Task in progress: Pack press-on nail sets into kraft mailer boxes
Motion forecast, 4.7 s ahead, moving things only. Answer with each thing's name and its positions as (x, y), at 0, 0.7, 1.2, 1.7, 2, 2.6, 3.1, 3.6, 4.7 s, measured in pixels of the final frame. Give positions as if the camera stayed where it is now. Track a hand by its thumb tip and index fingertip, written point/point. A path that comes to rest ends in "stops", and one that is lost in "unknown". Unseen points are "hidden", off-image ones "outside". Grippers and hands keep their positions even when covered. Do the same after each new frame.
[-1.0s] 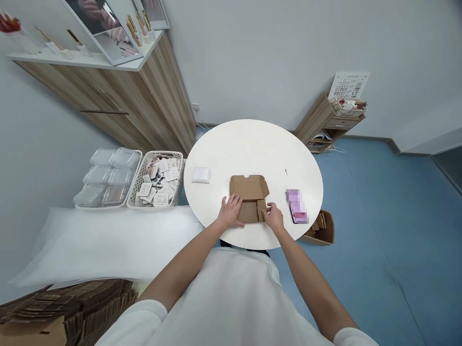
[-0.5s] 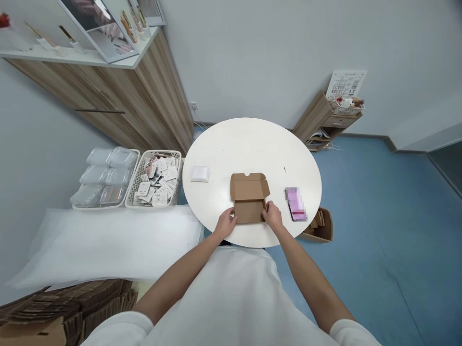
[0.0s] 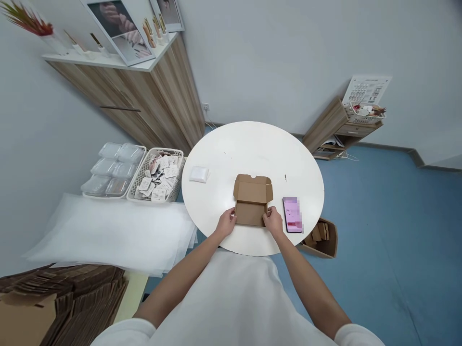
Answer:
white foam-wrapped packet: (199, 174) (199, 174) (199, 174) (200, 179) (211, 188) (255, 213) stops
left hand: (235, 217)/(237, 208) (235, 218)/(228, 211) (193, 175)/(187, 172) (196, 181)/(196, 176) (207, 193)/(205, 188) (249, 221)/(249, 212) (252, 224)/(249, 215) (240, 219)/(240, 212) (234, 183)/(241, 186)
right hand: (266, 215)/(267, 211) (262, 214)/(271, 204) (208, 178)/(214, 177) (207, 183)/(212, 180) (221, 193)/(225, 189) (262, 220)/(259, 214) (259, 223)/(255, 216) (269, 222)/(266, 214) (273, 193)/(269, 187)

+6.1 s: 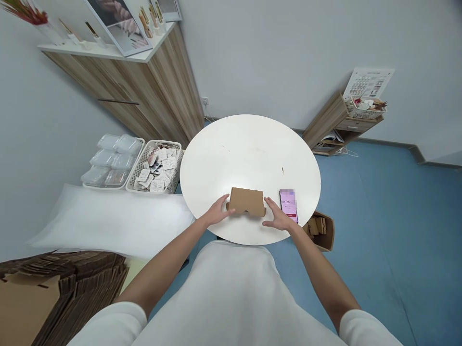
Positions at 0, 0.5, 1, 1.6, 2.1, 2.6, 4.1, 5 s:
left hand: (234, 211)/(230, 195) (238, 216)/(235, 194) (235, 206)/(233, 196) (234, 199)/(231, 190) (233, 199)/(233, 187) (232, 199)/(233, 189) (235, 209)/(232, 202) (235, 208)/(233, 198)
right hand: (264, 223)/(265, 198) (257, 211)/(258, 201) (266, 199)/(263, 194) (264, 191)/(262, 196) (263, 191)/(261, 191) (263, 195)/(261, 192) (262, 213)/(261, 206) (262, 212)/(263, 206)

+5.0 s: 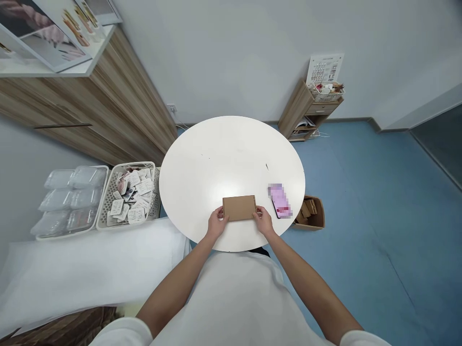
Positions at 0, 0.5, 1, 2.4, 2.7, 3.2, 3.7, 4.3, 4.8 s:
kraft mailer box: (239, 208) (240, 208) (282, 201) hidden hidden hidden hidden hidden hidden
left hand: (227, 216)/(223, 207) (228, 215)/(224, 206) (270, 203)/(265, 191) (248, 224)/(244, 214) (198, 245)/(197, 236) (180, 247)/(176, 240) (104, 222)/(106, 221) (81, 225)/(105, 213) (90, 217)/(104, 208)
right hand: (255, 213)/(255, 207) (255, 215)/(255, 208) (298, 212)/(297, 207) (277, 213)/(272, 207) (219, 228)/(214, 225) (193, 227)/(187, 226) (146, 212)/(137, 208) (126, 206)/(118, 201) (128, 204)/(121, 198)

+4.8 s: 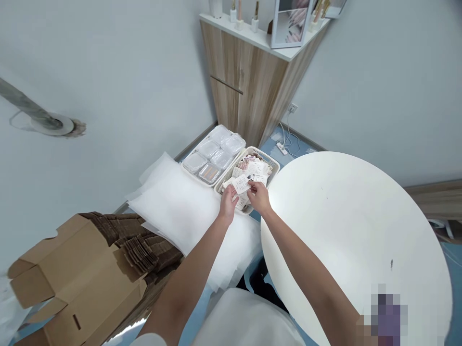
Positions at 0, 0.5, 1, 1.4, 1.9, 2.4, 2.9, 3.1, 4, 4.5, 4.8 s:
press-on nail card: (241, 184) (309, 238) (390, 320) (393, 331) (401, 329) (385, 324) (391, 331) (393, 334) (356, 299) (301, 235) (284, 215)
left hand: (228, 186)/(234, 183) (300, 242)/(295, 229) (380, 318)/(368, 297) (395, 315)/(387, 292) (405, 345)/(398, 327) (379, 314)/(374, 308) (389, 328)/(376, 304) outside/(378, 300) (340, 307)/(349, 279) (290, 240)/(296, 223) (274, 221)/(279, 207)
right hand: (250, 192)/(247, 183) (314, 252)/(310, 242) outside/(391, 335) (411, 338)/(395, 326) (394, 337)/(385, 325) outside/(409, 338) outside/(399, 318) outside/(401, 321) (364, 320)/(364, 287) (308, 249)/(311, 229) (288, 228)/(292, 211)

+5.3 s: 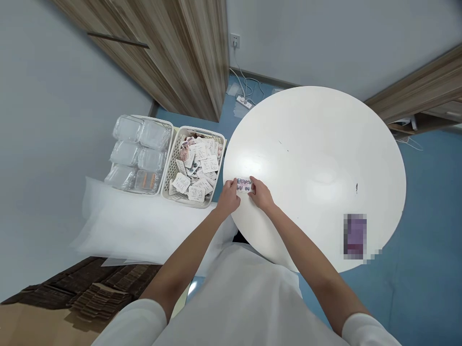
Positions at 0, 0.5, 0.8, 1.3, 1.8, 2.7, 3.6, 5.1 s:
clear plastic case: (147, 181) (147, 181) (147, 181) (147, 181) (147, 181) (147, 181) (117, 180) (274, 285)
left hand: (236, 197)/(238, 179) (236, 199)/(237, 181) (236, 198)/(237, 181) (237, 213)/(236, 198) (226, 254)/(222, 240) (128, 224)/(127, 213) (104, 189)/(115, 183) (269, 314)/(269, 278)
right hand: (251, 193)/(249, 177) (252, 196)/(254, 182) (252, 196)/(254, 183) (266, 211)/(266, 200) (259, 235)/(255, 228) (156, 212)/(152, 202) (126, 191)/(125, 177) (282, 340)/(294, 289)

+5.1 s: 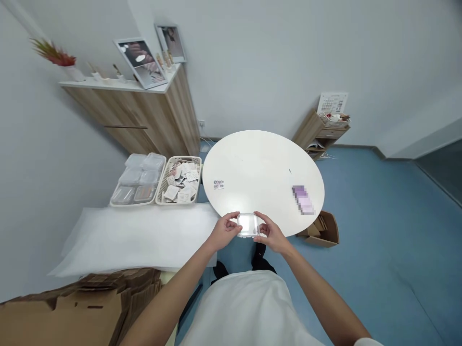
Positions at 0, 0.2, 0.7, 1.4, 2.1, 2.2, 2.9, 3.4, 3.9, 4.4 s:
clear plastic case: (248, 225) (264, 218) (280, 204) (278, 199) (279, 199) (279, 200) (282, 200) (285, 200) (286, 198) (282, 197)
left hand: (242, 227)/(240, 214) (265, 230)/(259, 207) (287, 207)/(276, 194) (277, 195)/(275, 194) (282, 208)/(273, 189) (283, 207)/(274, 189) (290, 205)/(281, 188) (294, 207)/(285, 190) (284, 199)/(281, 196) (281, 203)/(277, 201)
right hand: (255, 241)/(256, 213) (274, 233)/(273, 209) (290, 209)/(285, 198) (290, 207)/(288, 188) (290, 207)/(285, 192) (290, 208)/(285, 192) (289, 208)/(283, 191) (289, 207)/(285, 194) (296, 198)/(288, 191) (295, 183)/(286, 186)

